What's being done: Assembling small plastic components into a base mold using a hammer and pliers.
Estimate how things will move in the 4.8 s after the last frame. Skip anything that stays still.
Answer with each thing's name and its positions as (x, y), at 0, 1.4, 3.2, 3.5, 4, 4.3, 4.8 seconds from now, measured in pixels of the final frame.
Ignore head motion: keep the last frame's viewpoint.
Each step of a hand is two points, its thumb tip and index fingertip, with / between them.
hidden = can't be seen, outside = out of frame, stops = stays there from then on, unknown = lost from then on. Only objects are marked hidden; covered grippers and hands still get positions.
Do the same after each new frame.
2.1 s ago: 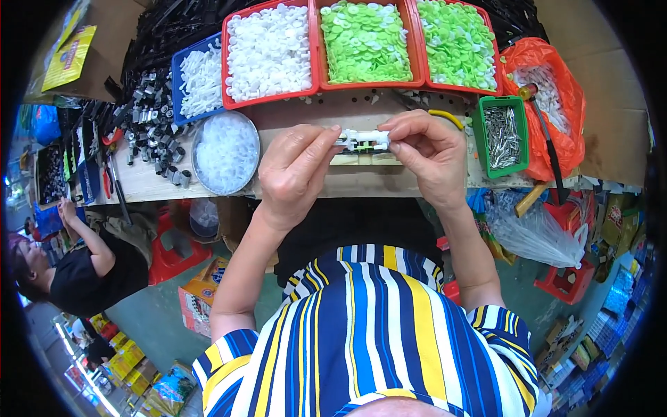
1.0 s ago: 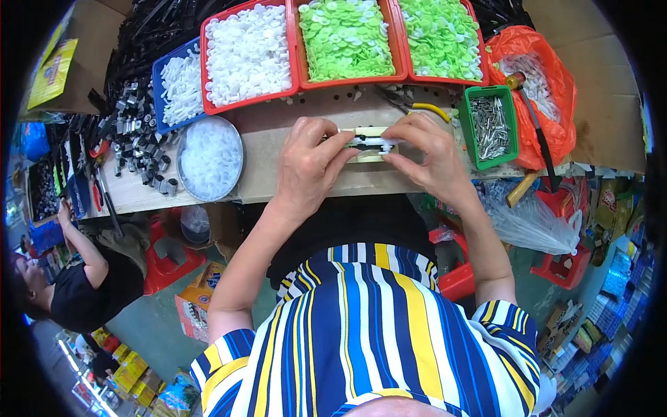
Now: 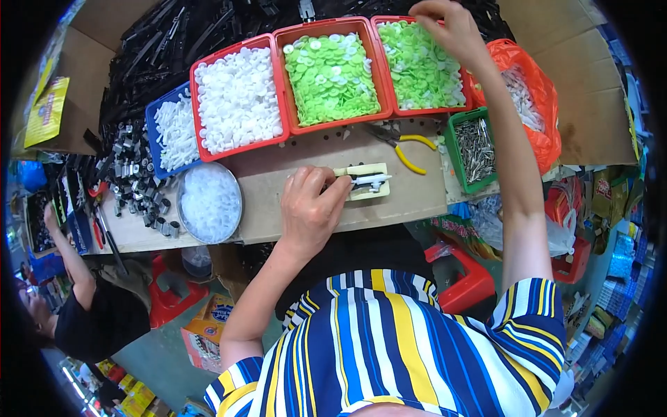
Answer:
hammer with yellow head and black handle: (517, 142) (517, 142) (512, 114) (464, 155) (417, 196) (392, 191) (353, 188)
black plastic housing with gears: (362, 182) hidden (356, 181) (354, 182) (355, 183) (352, 183) (325, 184)
black plastic housing half: hidden (367, 181) (355, 177) (353, 178) (355, 179) (352, 178) (324, 181)
left hand: (344, 189)/(344, 181) (353, 171)/(351, 159) (333, 194)/(337, 178) (333, 191)/(339, 178) (337, 193)/(341, 180) (338, 196)/(342, 179) (352, 209)/(355, 191)
right hand: (418, 25)/(413, 13) (366, 150)/(356, 117) (507, 113)/(514, 111) (458, 157)/(460, 143) (413, 196)/(413, 172) (394, 194)/(391, 168) (366, 186)/(346, 161)

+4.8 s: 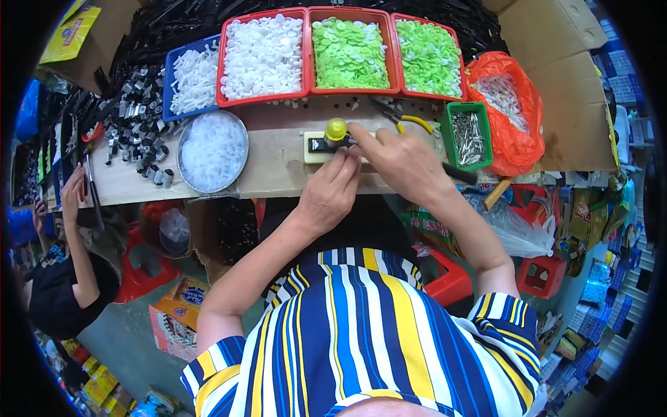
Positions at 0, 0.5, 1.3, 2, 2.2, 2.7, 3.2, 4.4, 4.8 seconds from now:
hammer with yellow head and black handle: (365, 143) (360, 144) (424, 151) (505, 108) (504, 117) (509, 132) stops
yellow-handled pliers: (402, 119) (402, 119) (402, 119) (402, 119) (402, 119) (406, 119) (414, 123) (401, 141) (405, 133)
black plastic housing with gears: (330, 148) (327, 146) (359, 147) (364, 147) (365, 147) (349, 120) (347, 124) (360, 140) hidden
black plastic housing half: (329, 145) (326, 143) (359, 144) (364, 144) (365, 144) (345, 121) (342, 125) (357, 139) hidden
left hand: (352, 176)/(358, 157) (352, 175)/(359, 159) (352, 166)/(355, 148) (356, 155)/(358, 137) (358, 154)/(363, 134) (356, 129)/(346, 110) (357, 127)/(351, 116) (359, 145)/(367, 151) (266, 225)/(262, 216)
right hand: (371, 150)/(358, 123) (365, 151)/(351, 126) (407, 161)/(410, 137) (502, 111)/(505, 102) (504, 114)/(507, 106) (408, 143)/(412, 127) (415, 144)/(413, 137) (412, 163)/(406, 153) (414, 154)/(411, 140)

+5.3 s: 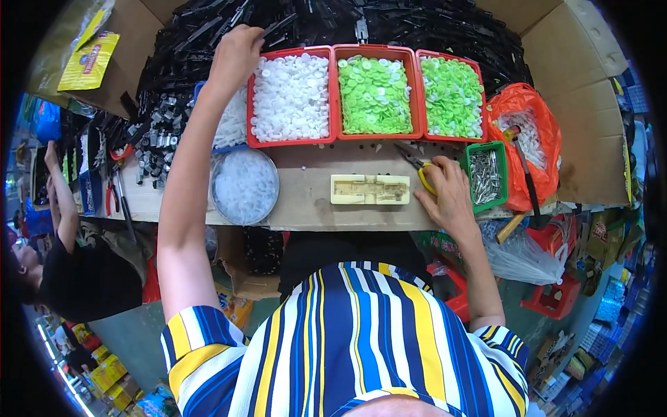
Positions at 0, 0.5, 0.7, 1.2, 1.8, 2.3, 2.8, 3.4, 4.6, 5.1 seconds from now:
black plastic housing half: hidden (287, 33) (375, 133) (362, 189) stops
small gray and black block: hidden hidden hidden hidden (202, 200) (196, 201) (313, 200) (344, 192) stops
left hand: (263, 41)/(264, 34) (283, 43)/(284, 29) (346, 134)/(356, 123) (331, 198)/(343, 183) (207, 209)/(201, 200) (200, 205)/(192, 198) (303, 201)/(308, 181) (336, 194)/(338, 174) (336, 201)/(343, 186) (335, 196)/(343, 184)
right hand: (423, 191)/(429, 171) (428, 191)/(431, 170) (419, 186)/(421, 162) (387, 202)/(378, 190) (391, 204)/(378, 187) (389, 204)/(379, 190) (352, 216)/(355, 191) (345, 211)/(352, 179) (356, 194)/(350, 180) (423, 179)/(425, 165)

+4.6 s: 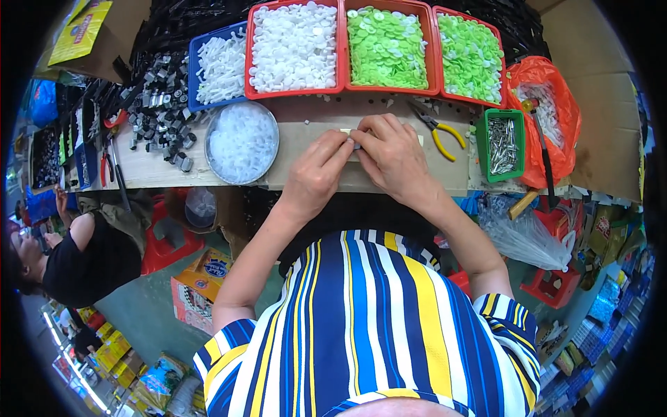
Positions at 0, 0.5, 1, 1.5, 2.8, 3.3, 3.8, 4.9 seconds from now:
small white plastic gear: hidden hidden hidden (306, 52) (293, 59) (354, 95) (383, 112) (385, 144)
thin metal pin: hidden hidden hidden hidden hidden (380, 114) hidden (385, 136)
left hand: (341, 158)/(349, 142) (340, 152)/(348, 139) (316, 64)/(318, 57) (310, 55)/(310, 49) (285, 54)/(287, 46) (345, 88)/(350, 79) (373, 106)/(378, 99) (384, 149)/(380, 130)
right hand: (363, 152)/(357, 135) (437, 139)/(440, 123) (501, 145)/(503, 142) (495, 142)/(499, 140) (462, 135)/(465, 131) (395, 124)/(398, 117) unknown

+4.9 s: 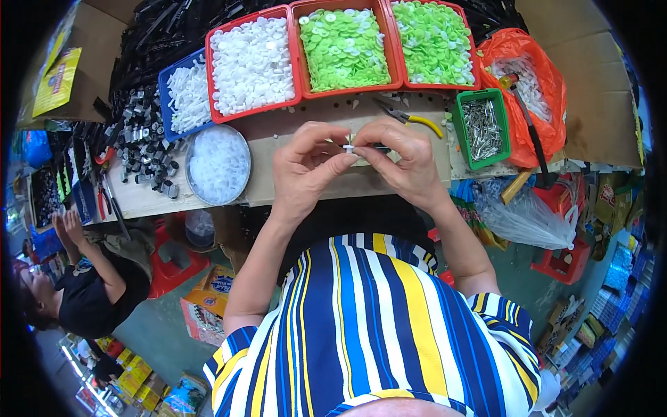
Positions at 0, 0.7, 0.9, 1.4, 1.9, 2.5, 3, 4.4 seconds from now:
small white plastic gear: (349, 149) (336, 153) (334, 151) (335, 151) (336, 150) (336, 150) hidden hidden
small pale plastic gear: hidden hidden hidden hidden hidden hidden (382, 104) (348, 144)
thin metal pin: hidden hidden hidden hidden hidden hidden (390, 107) (354, 137)
left hand: (349, 154)/(344, 135) (334, 172)/(333, 155) (336, 177)/(336, 157) (336, 170)/(335, 155) (338, 66)/(342, 58) (344, 48)/(343, 42) (374, 102)/(377, 103) (355, 153)/(352, 123)
right hand: (358, 151)/(360, 142) (349, 150)/(349, 145) (348, 150)/(350, 145) (399, 132)/(401, 125) (480, 125)/(483, 120) (484, 125)/(484, 121) (397, 108)/(399, 100) (363, 147)/(363, 137)

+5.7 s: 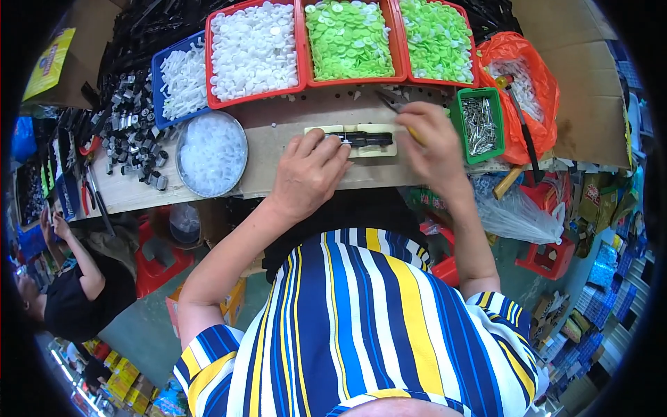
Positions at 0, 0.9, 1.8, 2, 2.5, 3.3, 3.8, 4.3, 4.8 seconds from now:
small green plastic gear: hidden hidden (428, 87) (425, 99) (411, 100) (409, 122) (402, 115) (389, 128) hidden
thin metal pin: hidden hidden hidden (436, 113) (419, 109) (408, 113) (404, 107) hidden hidden
left hand: (343, 165)/(345, 148) (416, 52)/(415, 48) (429, 79)/(423, 81) (423, 92)/(420, 95) (411, 101)/(408, 96) (402, 110)/(405, 112) (398, 120)/(398, 100) (393, 143)/(391, 118) (344, 160)/(347, 138)
right hand: (404, 136)/(404, 122) (473, 122)/(478, 119) (474, 120)/(479, 119) (446, 120)/(454, 116) (426, 117)/(435, 115) (421, 121)/(421, 109) (410, 125)/(415, 116) (399, 135)/(404, 128) (370, 138)/(372, 132)

